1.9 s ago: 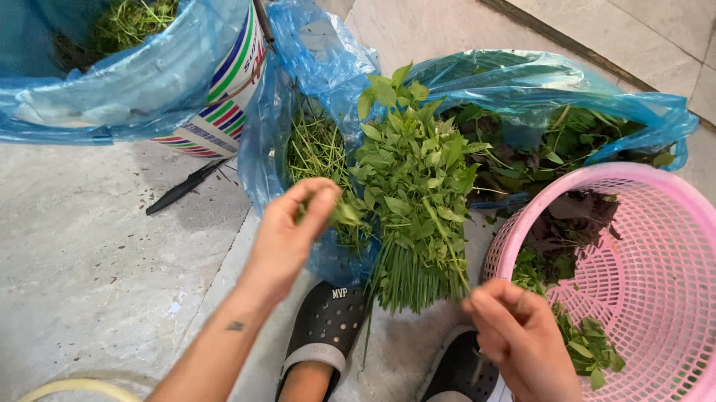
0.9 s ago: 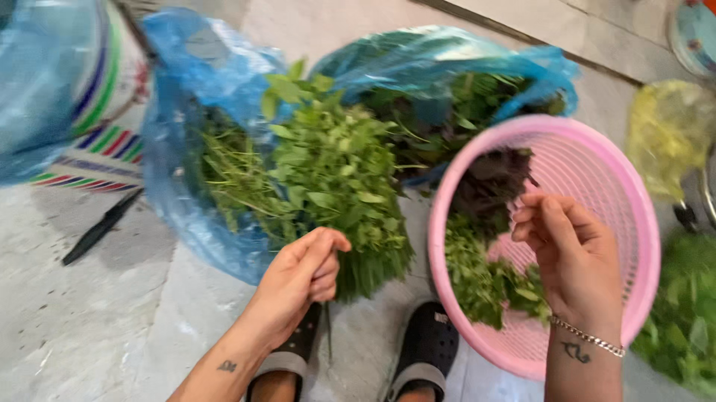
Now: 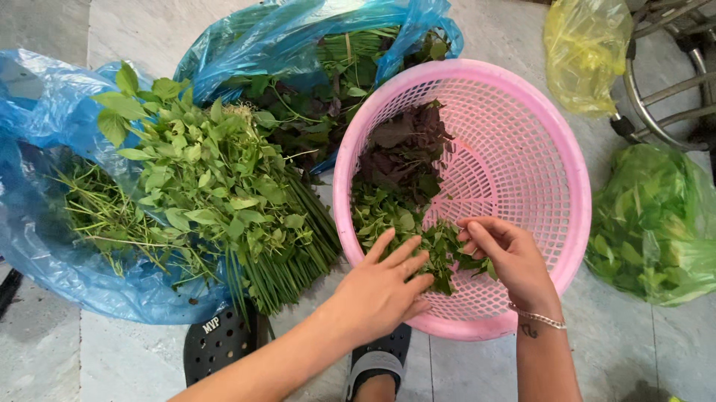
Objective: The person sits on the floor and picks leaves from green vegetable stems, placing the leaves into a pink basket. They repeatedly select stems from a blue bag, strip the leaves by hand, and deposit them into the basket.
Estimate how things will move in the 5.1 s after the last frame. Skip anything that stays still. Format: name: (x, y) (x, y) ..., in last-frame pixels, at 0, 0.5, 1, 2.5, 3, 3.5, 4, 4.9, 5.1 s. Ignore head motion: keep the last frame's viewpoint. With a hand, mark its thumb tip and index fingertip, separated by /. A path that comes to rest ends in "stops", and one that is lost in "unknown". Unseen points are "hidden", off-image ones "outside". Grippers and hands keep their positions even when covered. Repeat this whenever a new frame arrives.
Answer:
left hand: (428, 306)/(428, 278) (373, 338)/(386, 333) (359, 341)/(371, 339) (341, 346)/(350, 336) (334, 339)/(321, 350) (314, 326)/(318, 321) (291, 224)/(294, 203) (233, 249)/(230, 211) (233, 251)/(231, 215)
right hand: (469, 225)/(456, 224) (455, 227)/(454, 220) (444, 245)/(441, 234) (459, 259)/(460, 243) (322, 179)/(325, 174) (313, 169)/(316, 166) (312, 169)/(305, 154) (305, 187)/(301, 167) (298, 178)/(300, 159)

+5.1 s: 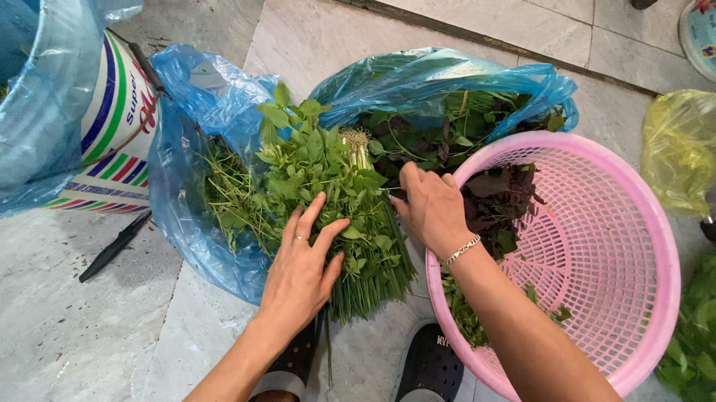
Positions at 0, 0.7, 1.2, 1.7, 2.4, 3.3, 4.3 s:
thin-stemmed herb sprig: (371, 186) (423, 187) (393, 225) (374, 221) (392, 251) (518, 277) (533, 303)
left hand: (340, 256)/(347, 224) (347, 249)/(351, 219) (366, 250)/(361, 247) (385, 273)/(375, 268) (406, 300)/(409, 293) (486, 306)/(479, 305) (532, 323)/(525, 314)
right hand: (396, 204)/(405, 189) (461, 231)/(461, 232) (445, 291)/(443, 295) (413, 298)/(410, 293) (409, 280)/(405, 275) (510, 301)/(505, 305) (522, 323)/(517, 327)

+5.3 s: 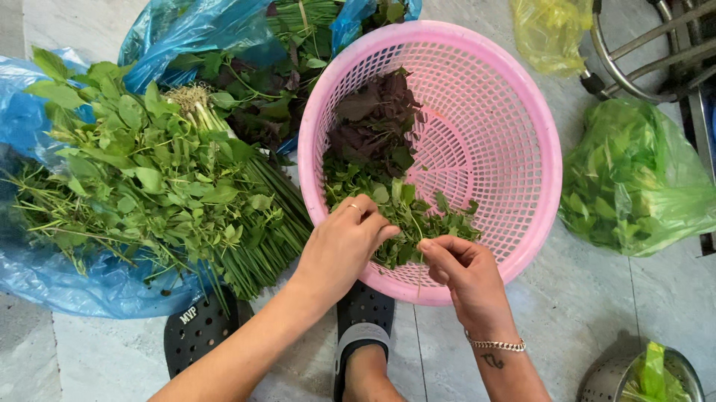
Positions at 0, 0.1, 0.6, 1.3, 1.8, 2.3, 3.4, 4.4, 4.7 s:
large-leafed herb sprig with curved stem: hidden hidden hidden hidden (255, 93) (240, 100) (222, 91) (337, 141) (354, 150)
left hand: (396, 230)/(381, 225) (397, 224)/(384, 220) (398, 221)/(400, 218) (350, 223)/(345, 232) (301, 243)/(303, 252) (255, 215)/(265, 219) (269, 244)/(281, 243) (311, 205)/(330, 184) (331, 215)/(337, 210)
right hand: (422, 247)/(423, 254) (420, 248)/(422, 258) (420, 244)/(420, 249) (382, 144)/(383, 152) (273, 99)/(282, 95) (275, 109)/(284, 113) (260, 102)/(271, 111) (346, 233)/(348, 233) (353, 235)/(355, 234)

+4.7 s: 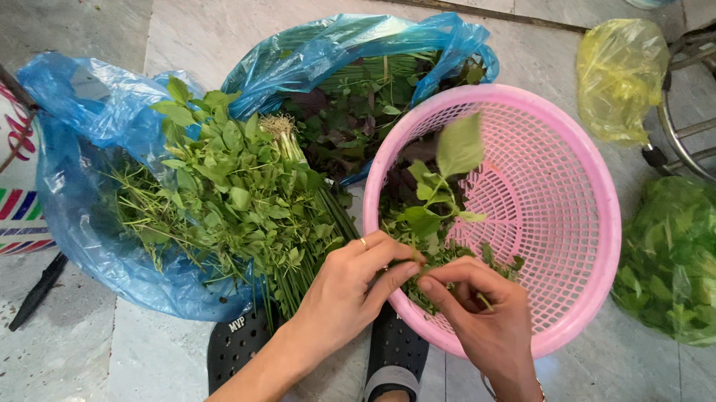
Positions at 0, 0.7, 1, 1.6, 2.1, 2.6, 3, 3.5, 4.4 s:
large-leafed herb sprig with curved stem: (439, 207) (529, 236) (487, 247) (458, 263) (433, 270) (433, 211) (334, 228) (309, 214) (380, 234)
small herb sprig: hidden hidden hidden hidden hidden hidden hidden (285, 227) (290, 243)
left hand: (415, 266)/(418, 260) (433, 272)/(432, 279) (443, 273)/(439, 263) (437, 254)/(447, 252) (417, 243)/(425, 240) (367, 250)/(375, 244) (256, 266)/(271, 264) (259, 276)/(273, 276) (266, 249)/(266, 239)
right hand: (422, 283)/(425, 282) (493, 252)/(488, 249) (475, 279)/(467, 278) (451, 295)/(443, 299) (453, 279)/(445, 289) (428, 224)/(424, 234) (314, 238)/(317, 239) (287, 223)/(290, 221) (323, 251)/(326, 257)

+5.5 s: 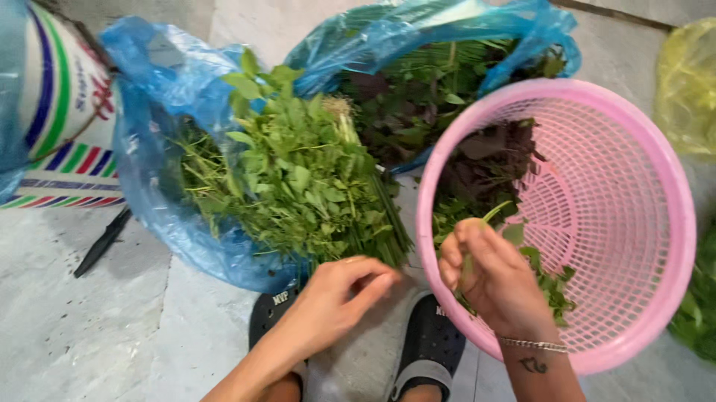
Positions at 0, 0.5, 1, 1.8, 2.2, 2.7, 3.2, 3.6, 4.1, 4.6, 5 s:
large-leafed herb sprig with curved stem: (487, 219) (358, 257) (359, 244) (373, 227) (410, 199) (413, 150) (476, 162) (467, 231) (442, 250) (434, 255) (429, 253)
bushy basil sprig: hidden hidden hidden (353, 124) (353, 124) (358, 126) (362, 105) (365, 168) (309, 198) (296, 212) (294, 213)
pile of leafy green herbs: (300, 162) (300, 162) (297, 159) (316, 137) (308, 140) (302, 140) stops
left hand: (392, 279)/(397, 285) (284, 270)/(287, 279) (280, 237)/(253, 205) (331, 202)/(323, 164) (295, 219)/(299, 194) (304, 222)/(309, 198) (310, 216)/(319, 189) (285, 213)/(292, 208) (245, 218)/(245, 207) (232, 218)/(224, 199) (222, 218)/(225, 207)
right hand: (469, 229)/(459, 242) (325, 265)/(330, 264) (326, 257)/(331, 256) (349, 243)/(350, 238) (379, 208)/(380, 205) (389, 165)/(399, 161) (407, 170)/(410, 172) (403, 235)/(395, 241) (388, 258)/(376, 270) (380, 265)/(370, 276) (384, 265)/(374, 279)

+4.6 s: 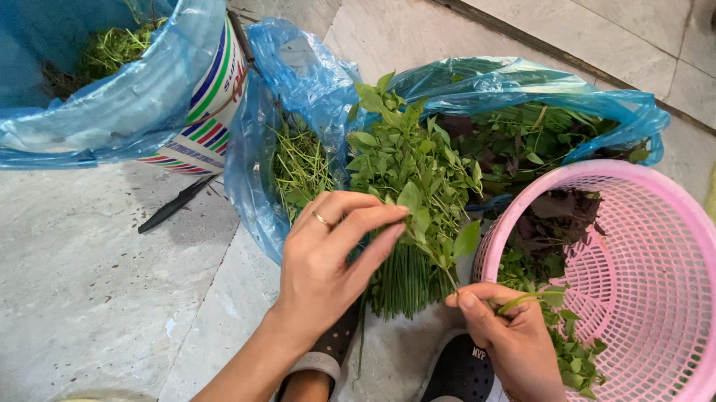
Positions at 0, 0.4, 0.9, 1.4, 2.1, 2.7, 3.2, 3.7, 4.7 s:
large-leafed herb sprig with curved stem: (522, 299) (517, 296) (524, 298) (524, 301) (518, 305) (516, 309) (510, 291) (526, 283) (521, 283)
bushy basil sprig: (434, 232) (424, 231) (423, 235) (426, 243) (420, 247) (416, 248) (402, 238) (424, 238) (432, 256)
left hand: (400, 226)/(400, 209) (376, 223)/(380, 214) (373, 230)/(377, 219) (382, 236)/(389, 223) (383, 229)/(389, 229) (381, 239)/(386, 228) (367, 235)/(369, 233) (290, 188)/(294, 182) (405, 255)/(408, 244)
right hand: (465, 296)/(450, 304) (468, 296)/(452, 307) (474, 301)/(456, 311) (467, 302)/(450, 314) (452, 307)/(444, 317) (451, 311)/(443, 315) (452, 293)/(439, 305) (471, 290)/(455, 300) (463, 293)/(450, 308)

